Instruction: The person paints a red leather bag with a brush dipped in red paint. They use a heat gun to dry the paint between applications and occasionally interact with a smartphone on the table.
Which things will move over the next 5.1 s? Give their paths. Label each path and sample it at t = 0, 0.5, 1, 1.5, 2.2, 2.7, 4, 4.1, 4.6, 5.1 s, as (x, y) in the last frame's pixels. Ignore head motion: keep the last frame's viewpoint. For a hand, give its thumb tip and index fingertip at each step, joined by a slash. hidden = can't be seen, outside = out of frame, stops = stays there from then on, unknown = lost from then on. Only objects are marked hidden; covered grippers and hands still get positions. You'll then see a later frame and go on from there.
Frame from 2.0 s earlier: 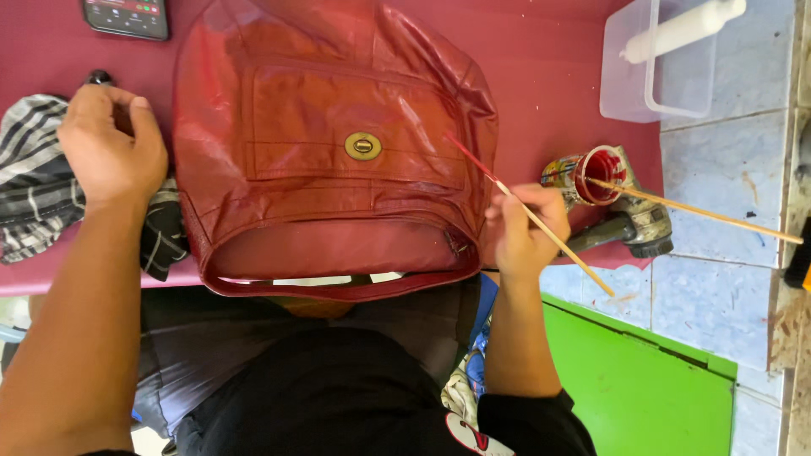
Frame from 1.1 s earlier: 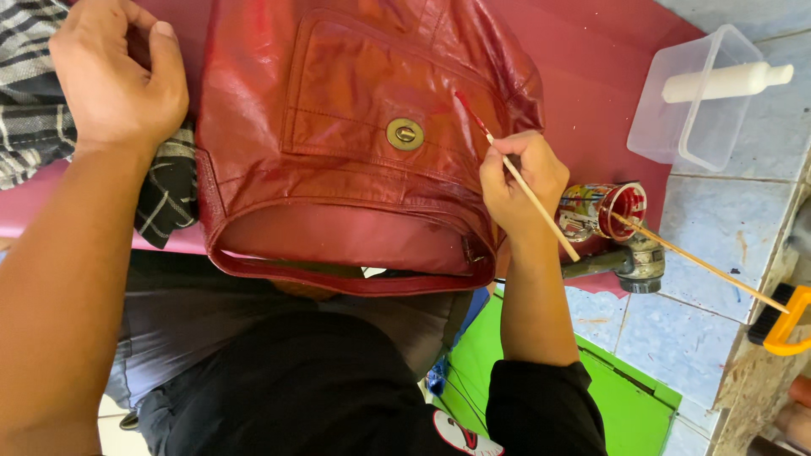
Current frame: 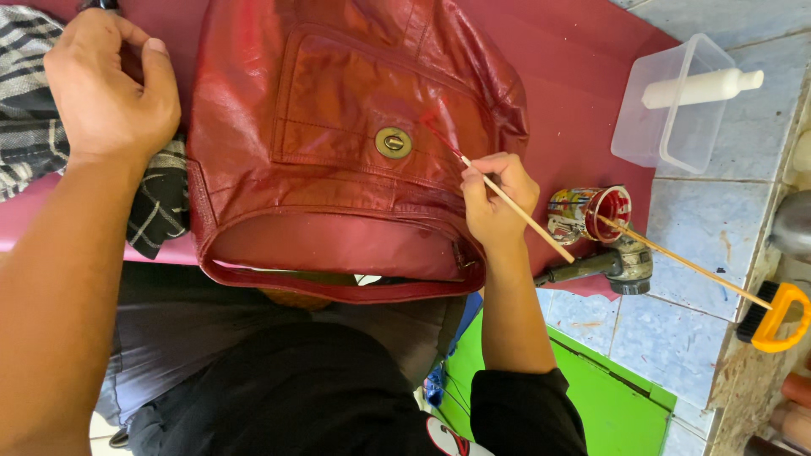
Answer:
wooden paintbrush with red tip: (498, 190) (490, 198) (492, 202) (489, 206) (477, 212) (478, 209) (482, 196) (473, 191) stops
right hand: (474, 169)/(475, 171) (471, 177)/(471, 180) (473, 179)/(472, 183) (468, 180)/(469, 182) (461, 182)/(460, 182) (460, 173)/(461, 172) (471, 163)/(470, 161) (460, 165)/(458, 162) stops

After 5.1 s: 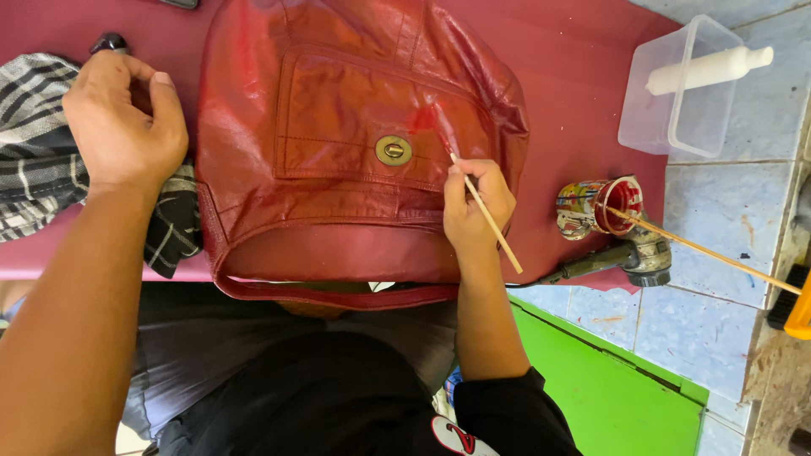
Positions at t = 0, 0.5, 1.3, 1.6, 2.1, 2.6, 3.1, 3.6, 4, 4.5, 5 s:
wooden paintbrush with red tip: (475, 195) (485, 193) (474, 200) (477, 192) (484, 177) (489, 191) (488, 202) (485, 200) (486, 207) (490, 202) (490, 210)
right hand: (460, 168)/(459, 168) (472, 172)/(471, 170) (466, 177)/(464, 177) (467, 170)/(467, 168) (474, 158)/(473, 155) (475, 171)/(474, 171) (474, 179)/(473, 177) (471, 178)/(468, 177) (470, 183)/(467, 180) (479, 179)/(478, 176) (477, 192)/(475, 190)

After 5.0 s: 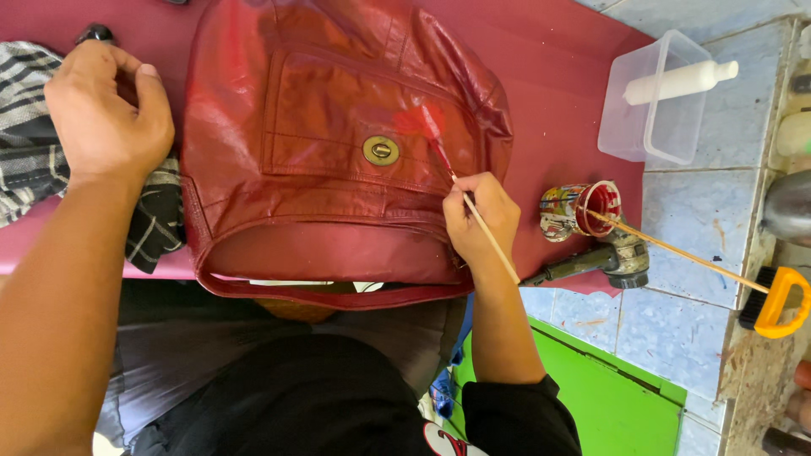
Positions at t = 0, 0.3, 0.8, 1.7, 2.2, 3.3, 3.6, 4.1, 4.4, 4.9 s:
wooden paintbrush with red tip: (474, 210) (472, 207) (463, 184) (448, 187) (444, 187) (421, 205) (420, 195) (417, 197) (432, 209) (418, 213)
right hand: (462, 192)/(460, 191) (462, 188)/(461, 186) (450, 161)/(450, 158) (430, 166)/(428, 166) (430, 166)/(426, 165) (401, 174)/(400, 174) (407, 167)/(403, 164) (395, 165)/(392, 168) (418, 184)/(414, 180) (401, 179)/(398, 176)

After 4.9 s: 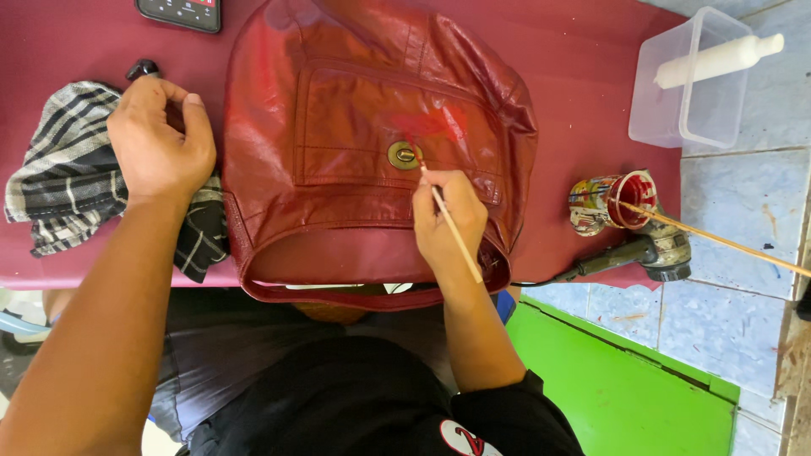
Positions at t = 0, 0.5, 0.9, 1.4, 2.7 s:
wooden paintbrush with red tip: (446, 214) (429, 202) (467, 203) (470, 219) (647, 246)
right hand: (428, 182)/(425, 179) (413, 170)/(409, 168) (451, 177)/(447, 173) (452, 189)/(449, 189) (618, 268)/(650, 270)

